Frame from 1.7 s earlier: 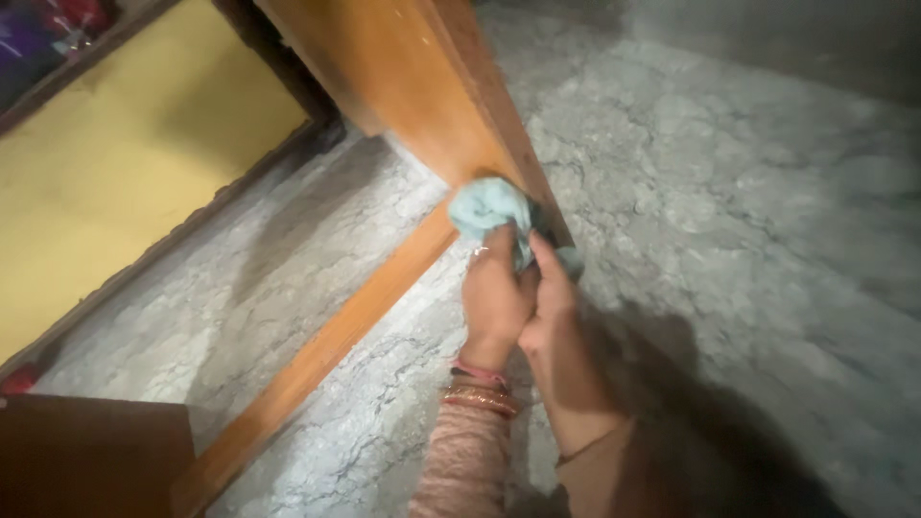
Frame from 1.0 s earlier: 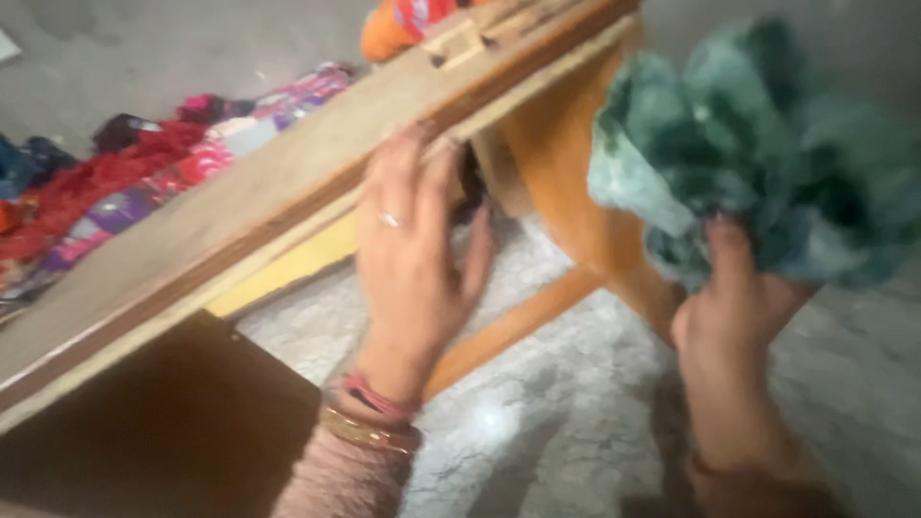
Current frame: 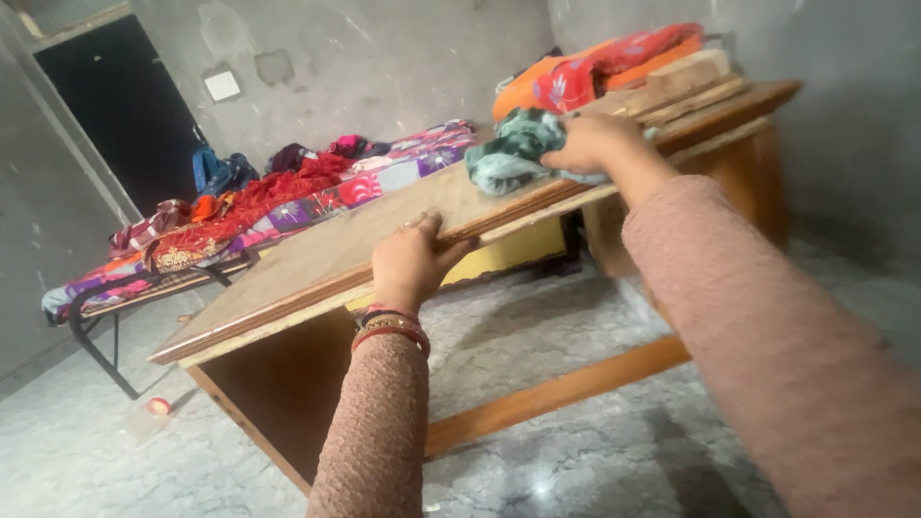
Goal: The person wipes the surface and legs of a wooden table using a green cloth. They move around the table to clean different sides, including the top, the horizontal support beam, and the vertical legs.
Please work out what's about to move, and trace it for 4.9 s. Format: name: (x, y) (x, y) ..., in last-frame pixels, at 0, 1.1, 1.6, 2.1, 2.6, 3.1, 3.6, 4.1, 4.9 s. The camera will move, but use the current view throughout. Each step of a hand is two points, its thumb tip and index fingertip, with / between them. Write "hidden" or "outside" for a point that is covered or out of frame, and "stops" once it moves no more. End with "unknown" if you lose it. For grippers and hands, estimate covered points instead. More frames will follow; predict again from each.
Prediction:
green patterned cloth: (518, 151) (519, 159) (517, 158) (510, 161) (515, 157) (555, 156) (393, 200) (439, 212) (471, 235)
left hand: (474, 244)/(438, 223) (457, 268)/(439, 226) (331, 278)/(323, 272) (367, 293)/(327, 265) (303, 324)/(268, 270) (214, 296)/(205, 300) (187, 308)/(204, 309) (192, 309)/(208, 301) (231, 281)/(230, 267)
right hand: (544, 165)/(564, 132) (554, 169)/(553, 128) (551, 170)/(550, 133) (542, 174)/(541, 139) (552, 173)/(556, 139) (585, 162)/(575, 155) (439, 195)/(426, 178) (442, 191)/(434, 178) (483, 212)/(477, 192)

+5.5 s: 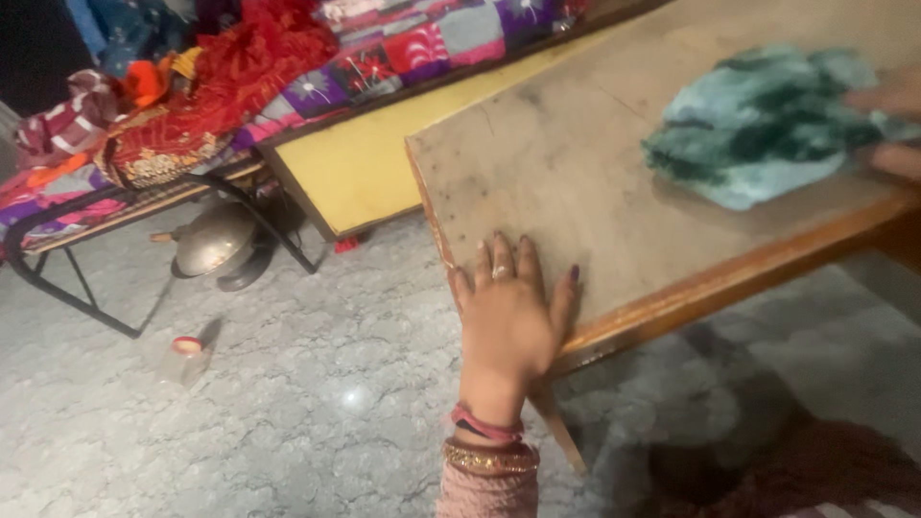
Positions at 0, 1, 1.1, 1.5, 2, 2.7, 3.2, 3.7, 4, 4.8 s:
green patterned cloth: (763, 127) (756, 128) (752, 131) (672, 159) (663, 66) (624, 160) (756, 1) (622, 126) outside (673, 101)
left hand: (569, 275)/(518, 238) (573, 284)/(528, 243) (572, 285)/(527, 243) (561, 287)/(518, 246) (551, 280)/(516, 247) (556, 148)/(534, 136) (552, 153)/(532, 144) (544, 162)/(535, 147) (552, 155)/(537, 150) (609, 132)/(612, 59)
right hand: (864, 155)/(846, 112) (839, 169)/(828, 107) (833, 178)/(825, 115) (702, 195)/(669, 143) (675, 92)/(672, 55) (661, 170)/(630, 140) (737, 33)/outside (671, 127)/(646, 96) (773, 13)/outside (696, 44)/(679, 12)

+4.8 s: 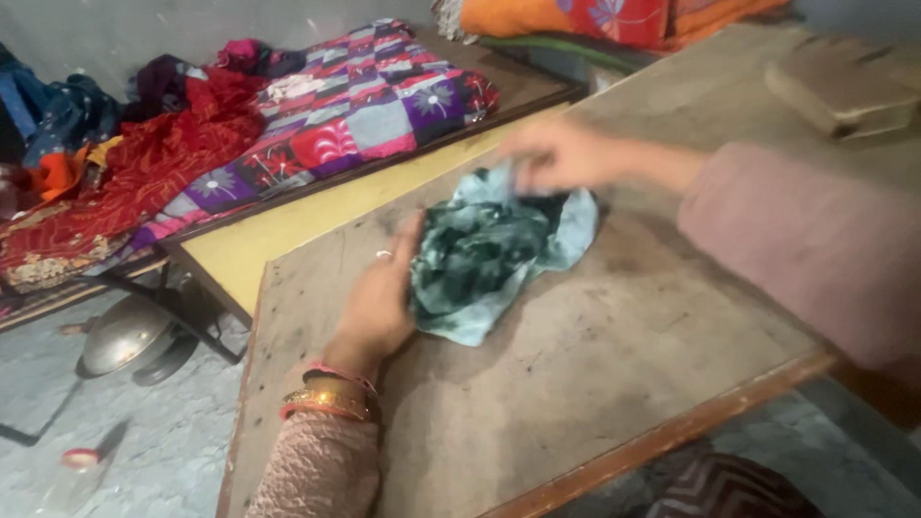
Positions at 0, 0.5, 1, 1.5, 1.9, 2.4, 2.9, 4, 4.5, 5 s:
green patterned cloth: (489, 252) (544, 236) (307, 174) (469, 123) (449, 210) (555, 235) (534, 171) (524, 160) stops
wooden block: (840, 91) (840, 91) (840, 91) (840, 91) (503, 256) (452, 224) (451, 230) (410, 226) (302, 267) (273, 284)
left hand: (423, 285)/(418, 211) (517, 293)/(485, 227) (325, 225)/(263, 203) (476, 241)/(394, 161) (510, 282)/(444, 208) (487, 283)/(387, 203) (496, 254)/(402, 212) (406, 242)/(364, 229) (321, 287)/(240, 274) (293, 299)/(232, 300)
right hand: (526, 183)/(507, 150) (690, 119)/(713, 103) (501, 184)/(501, 132) (493, 179)/(493, 91) (482, 254)/(450, 191) (594, 222)/(537, 206) (545, 222)/(528, 160) (568, 182)/(539, 129) stops

